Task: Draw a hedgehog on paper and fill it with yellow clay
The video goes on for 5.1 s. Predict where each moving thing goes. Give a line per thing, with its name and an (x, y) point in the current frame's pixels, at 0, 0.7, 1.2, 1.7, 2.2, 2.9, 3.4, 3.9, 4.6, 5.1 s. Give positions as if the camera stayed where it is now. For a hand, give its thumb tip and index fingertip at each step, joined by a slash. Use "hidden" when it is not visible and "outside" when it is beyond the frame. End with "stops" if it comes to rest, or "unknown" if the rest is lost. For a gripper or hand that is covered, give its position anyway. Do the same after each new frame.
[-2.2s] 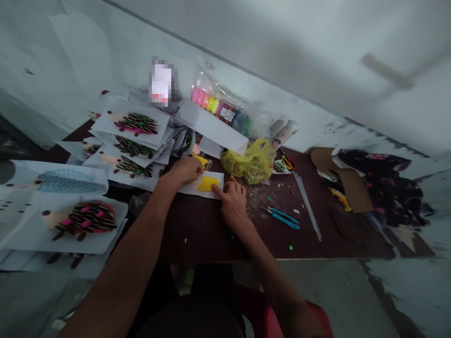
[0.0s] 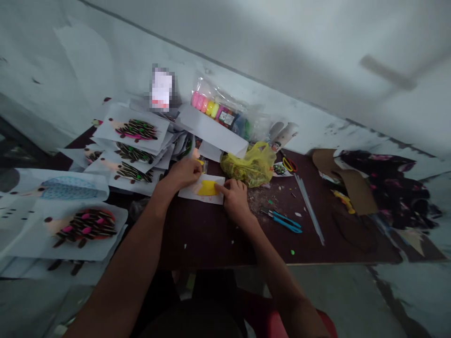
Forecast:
small plastic packet of yellow clay: (202, 163) (204, 162) (209, 168) (211, 171) (210, 171) (209, 169) (202, 165) stops
left hand: (197, 172)/(201, 174) (204, 166)/(208, 158) (208, 172)/(214, 163) (213, 169)/(216, 167) (214, 174)/(216, 168) (215, 175)/(213, 167) (203, 163)/(203, 161) unknown
right hand: (225, 192)/(213, 184) (219, 172)/(214, 172) (220, 172)/(217, 171) (220, 175)/(216, 174) (214, 175)/(213, 176) (214, 176)/(214, 178) (217, 181)/(212, 181) (215, 192)/(206, 189) stops

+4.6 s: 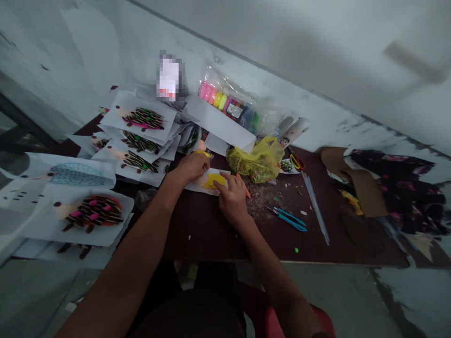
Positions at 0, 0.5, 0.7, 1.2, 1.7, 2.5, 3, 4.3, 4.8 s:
right hand: (219, 188)/(211, 183) (218, 186)/(211, 181) (217, 188)/(209, 184) (216, 195)/(206, 185) (218, 194)/(212, 186) (213, 198)/(204, 188) (218, 197)/(211, 189) (211, 188)/(211, 179) (215, 191)/(213, 182)

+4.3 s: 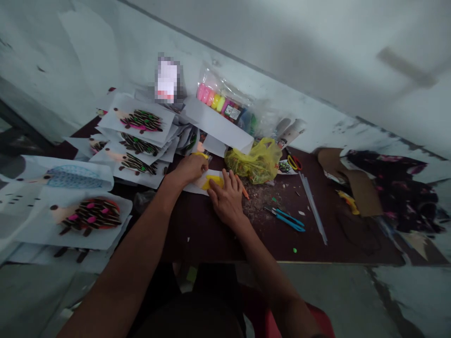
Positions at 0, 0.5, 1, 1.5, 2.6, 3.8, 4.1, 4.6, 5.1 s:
right hand: (209, 189)/(209, 180) (213, 192)/(211, 183) (211, 197)/(209, 190) (213, 196)/(211, 189) (209, 198)/(206, 191) (207, 199)/(205, 190) (209, 198)/(207, 191) (215, 194)/(213, 188) (212, 196)/(209, 191)

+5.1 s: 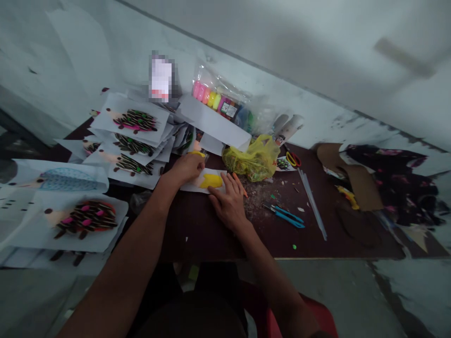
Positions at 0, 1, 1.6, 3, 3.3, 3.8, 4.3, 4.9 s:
small plastic packet of yellow clay: (202, 155) (199, 158) (207, 157) (209, 167) (206, 169) stops
left hand: (197, 167)/(202, 169) (194, 157)/(195, 151) (209, 161)/(207, 154) (216, 168)/(213, 161) (212, 168)/(209, 162) (212, 175)/(213, 169) (212, 179)/(213, 169) (210, 179)/(213, 165)
right hand: (210, 195)/(207, 190) (229, 187)/(223, 178) (222, 165)/(219, 165) (221, 171)/(215, 170) (215, 175)/(212, 173) (215, 176)/(210, 173) (212, 178)/(209, 178) (215, 175)/(208, 177)

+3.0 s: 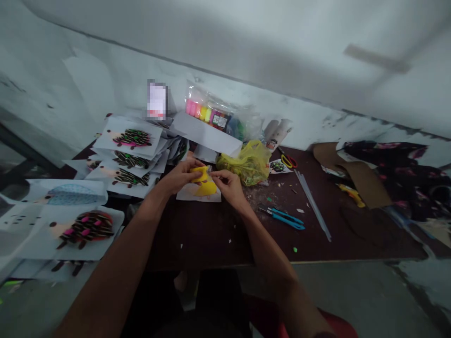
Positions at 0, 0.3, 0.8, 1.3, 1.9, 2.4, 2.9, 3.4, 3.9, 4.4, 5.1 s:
small plastic packet of yellow clay: (202, 174) (199, 176) (198, 177) (198, 176) (198, 177) (200, 177) (190, 166) (185, 166) (180, 166) stops
left hand: (207, 174)/(205, 168) (204, 174)/(201, 169) (204, 181)/(205, 176) (204, 185)/(205, 175) (202, 184)/(205, 172) (203, 184)/(206, 170) (197, 167)/(195, 165) (188, 164)/(194, 163) (192, 176)/(199, 176) stops
right hand: (213, 177)/(208, 177) (208, 181)/(205, 179) (207, 182)/(203, 180) (204, 183)/(202, 184) (207, 181)/(201, 183) (205, 184)/(202, 185) (213, 182)/(211, 184) (209, 186)/(206, 188) (205, 184)/(203, 188) (213, 188)/(202, 185) (212, 189)/(203, 187)

